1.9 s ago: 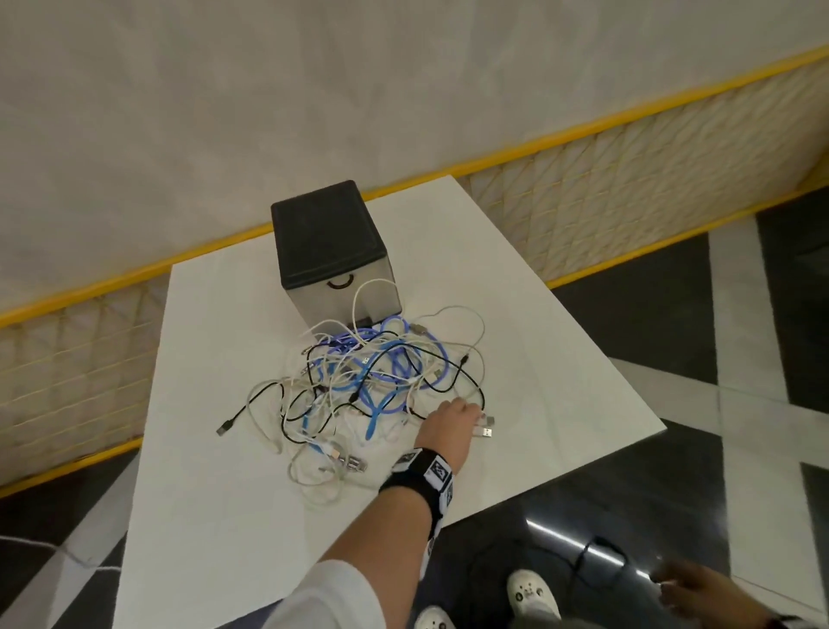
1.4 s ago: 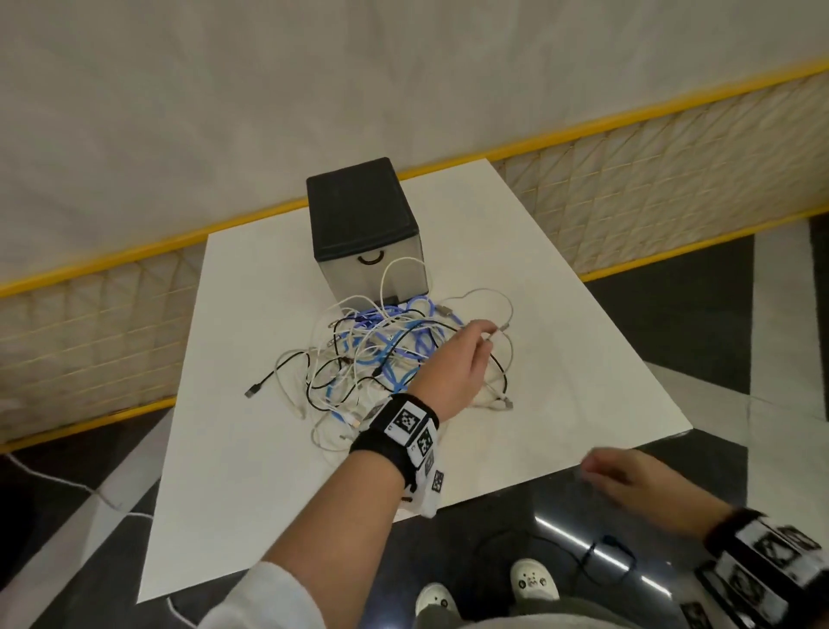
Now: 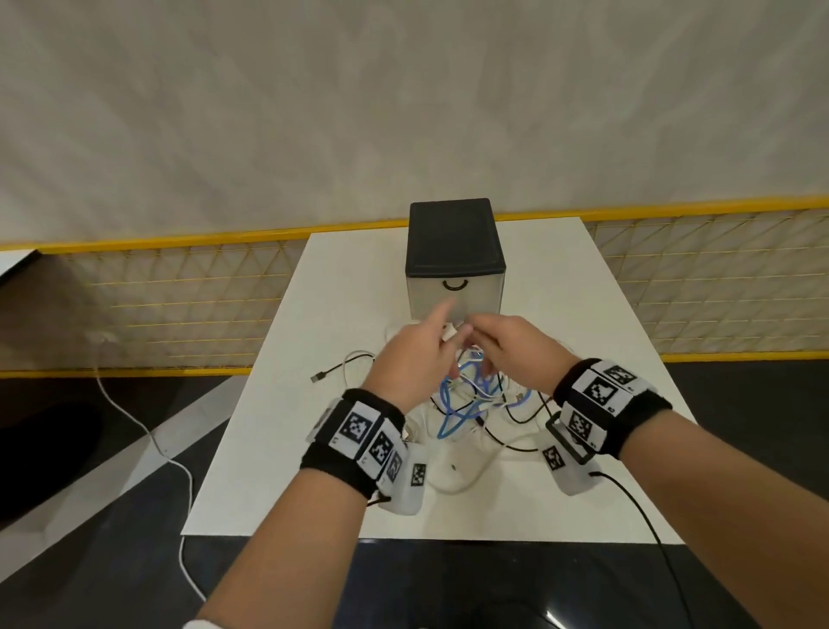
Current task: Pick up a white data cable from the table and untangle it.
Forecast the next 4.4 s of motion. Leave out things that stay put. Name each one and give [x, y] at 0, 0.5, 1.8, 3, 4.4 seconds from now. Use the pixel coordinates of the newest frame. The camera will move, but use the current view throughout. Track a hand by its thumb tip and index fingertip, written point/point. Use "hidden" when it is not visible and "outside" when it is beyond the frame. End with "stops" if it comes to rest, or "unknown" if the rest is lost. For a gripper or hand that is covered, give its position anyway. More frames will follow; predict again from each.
white data cable: [459, 332] [448, 326] [408, 261] [418, 458] [397, 451]
left hand: [465, 325]/[461, 301] [431, 296]/[418, 249] [361, 261]/[364, 255] [405, 257]/[441, 268] [394, 324]/[410, 345]
right hand: [470, 329]/[466, 347] [479, 315]/[469, 325] [493, 308]/[485, 317] [404, 421]/[406, 344] [463, 503]/[438, 494]

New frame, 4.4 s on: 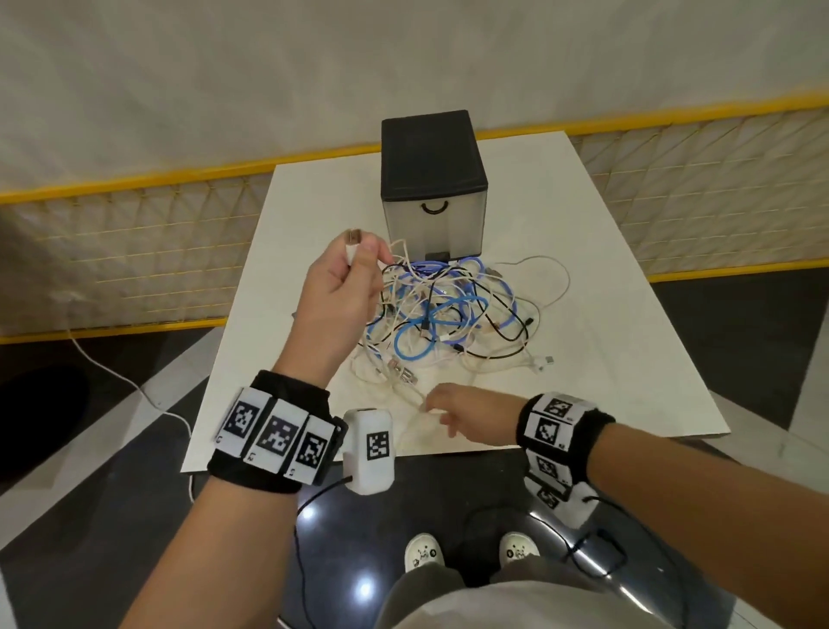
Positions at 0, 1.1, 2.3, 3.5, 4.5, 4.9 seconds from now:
white data cable: [382, 370] [410, 394] [414, 414] [382, 428] [368, 437] [386, 434]
white data cable: hidden [467, 308] [421, 246] [371, 170] [429, 306] [481, 450]
left hand: [370, 240]/[389, 261] [430, 253]/[452, 265] [390, 218]/[386, 234] [330, 170]/[333, 186] [399, 294]/[380, 257] [408, 271]/[407, 294]
right hand: [453, 420]/[428, 415] [487, 326]/[482, 327] [461, 272]/[461, 291] [456, 227]/[454, 244] [458, 327]/[452, 340] [435, 406]/[439, 397]

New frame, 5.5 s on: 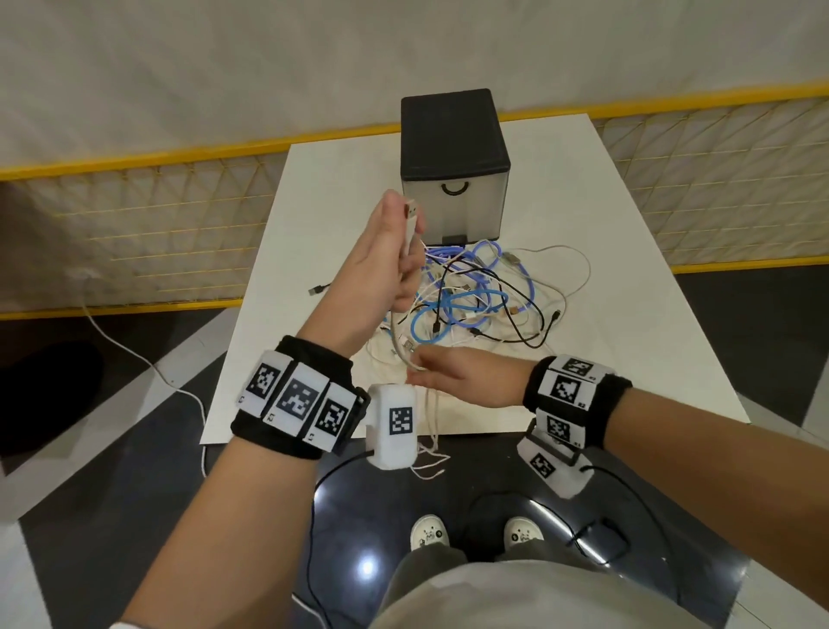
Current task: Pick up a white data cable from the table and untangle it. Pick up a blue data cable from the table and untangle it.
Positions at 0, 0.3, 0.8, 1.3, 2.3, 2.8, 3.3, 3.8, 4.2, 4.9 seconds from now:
white data cable: [402, 357] [402, 357] [375, 383] [366, 386] [420, 382] [383, 281] [397, 408] [383, 410] [380, 391] [374, 396]
white data cable: [431, 409] [418, 427] hidden hidden hidden hidden hidden hidden hidden hidden
blue data cable: [447, 311] [447, 311] [447, 311] [444, 284] [417, 205] [406, 200] [439, 203] [429, 203] [394, 169] [411, 180]
tangled pile of cables: [473, 296] [473, 296] [473, 296] [473, 296] [473, 296] [473, 296] [455, 254] [452, 259] [451, 269] [449, 259]
left hand: [400, 188]/[423, 232] [408, 229]/[433, 238] [373, 237]/[367, 278] [375, 254]/[371, 275] [390, 121]/[402, 136] [355, 135]/[357, 153] [430, 201]/[423, 224] [439, 219]/[425, 228] [389, 163]/[386, 128] [420, 194]/[422, 161]
right hand: [414, 374]/[417, 387] [396, 357]/[396, 378] [454, 358]/[450, 361] [428, 325]/[429, 320] [433, 281]/[428, 293] [449, 250]/[451, 270] [443, 233]/[449, 247] [436, 226]/[438, 243] [461, 248]/[461, 265] [431, 222]/[435, 238]

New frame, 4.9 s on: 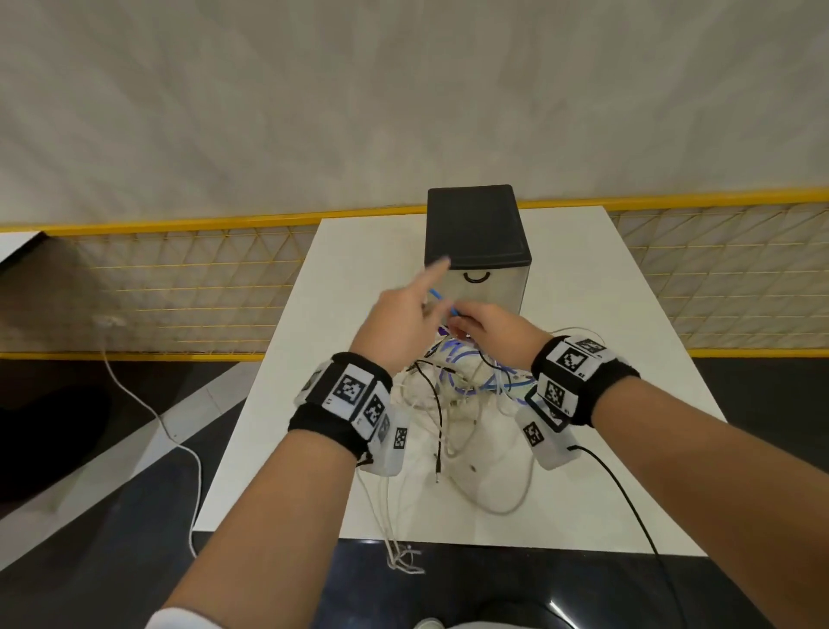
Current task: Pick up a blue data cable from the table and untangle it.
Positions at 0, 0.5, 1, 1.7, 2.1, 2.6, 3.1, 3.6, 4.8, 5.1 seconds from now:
white data cable: [385, 506] [383, 501] [384, 495] [382, 521] [363, 440] [378, 479] [358, 496] [359, 500] [396, 414] [415, 465]
blue data cable: [440, 301] [419, 273] [436, 271] [430, 297] [405, 533] [393, 482] [390, 531] [381, 516] [406, 424] [408, 458]
white data cable: hidden hidden hidden hidden hidden hidden hidden [430, 452] [471, 421] [482, 370]
tangled pile of cables: [473, 370] [470, 366] [467, 366] [487, 403] stops
left hand: [445, 295]/[449, 263] [424, 262]/[425, 235] [418, 249]/[413, 265] [439, 291]/[438, 300] [377, 269]/[388, 273] [416, 312]/[437, 336] [380, 324]/[387, 367] [374, 352]/[372, 393] [355, 277]/[371, 302] [483, 345]/[484, 355]
right hand: [454, 317]/[456, 333] [478, 315]/[476, 328] [466, 313]/[466, 318] [438, 304]/[424, 304] [438, 568]/[450, 563] [379, 459]/[373, 477] [465, 500]/[448, 500] [443, 474]/[440, 459] [480, 435]/[483, 459] [493, 377]/[500, 403]

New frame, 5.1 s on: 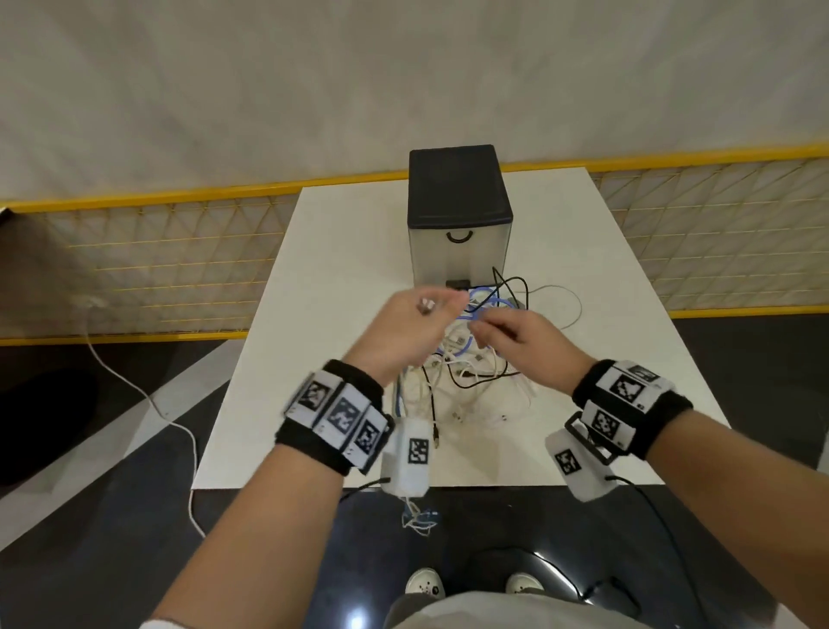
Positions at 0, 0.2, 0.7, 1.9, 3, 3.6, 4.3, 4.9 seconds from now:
white data cable: [402, 409] [408, 406] [411, 508] [386, 481] [362, 426] [385, 405] [347, 419] [334, 432]
blue data cable: [395, 402] [403, 400] [414, 501] [399, 470] [405, 442] [398, 412] [403, 441] [367, 453]
white data cable: [464, 318] [465, 296] [473, 289] [441, 209] [437, 497] [406, 466] [398, 503] [404, 440]
left hand: [464, 292]/[465, 303] [451, 275]/[444, 305] [476, 277]/[467, 296] [369, 234]/[366, 253] [397, 324]/[410, 307] [402, 269]/[404, 286] [356, 258]/[355, 280] [366, 285]/[365, 304]
right hand: [475, 325]/[482, 349] [487, 311]/[487, 336] [479, 285]/[474, 302] [516, 178]/[507, 185] [446, 492]/[472, 504] [397, 408]/[396, 425] [421, 561]/[428, 549] [455, 425]/[450, 403]

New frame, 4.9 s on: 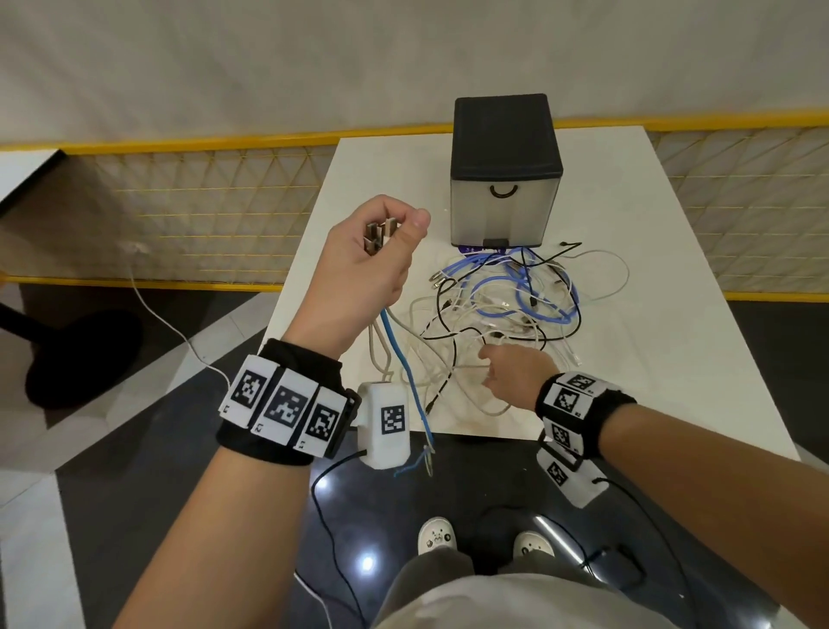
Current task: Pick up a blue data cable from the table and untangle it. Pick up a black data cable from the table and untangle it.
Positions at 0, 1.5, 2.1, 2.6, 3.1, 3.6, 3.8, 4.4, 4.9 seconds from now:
white data cable: [380, 361] [351, 370] [363, 390] [392, 375] [383, 307] [401, 396] [405, 310] [399, 394] [401, 289]
blue data cable: [411, 383] [369, 379] [377, 388] [404, 374] [396, 320] [410, 315] [414, 304] [422, 309] [415, 290]
black data cable: [505, 327] [505, 327] [484, 338] [440, 300] [440, 261] [475, 182] [456, 163] [481, 142] [417, 151]
tangled pile of cables: [508, 301] [508, 301] [508, 301] [508, 301] [486, 293] [487, 274] [493, 274] [497, 273] [500, 274]
left hand: [419, 218]/[416, 237] [359, 225]/[362, 246] [378, 248]/[367, 286] [429, 253]/[432, 268] [362, 157]/[371, 194] [464, 193]/[457, 217] [418, 148]/[423, 174] [480, 182]/[482, 174] [410, 126]/[419, 137]
right hand: [486, 377]/[482, 357] [446, 431]/[436, 431] [432, 398]/[424, 397] [434, 277]/[433, 285] [507, 274]/[499, 285] [483, 191]/[476, 201] [488, 229]/[484, 240] [476, 207]/[468, 215] [510, 218]/[504, 229]

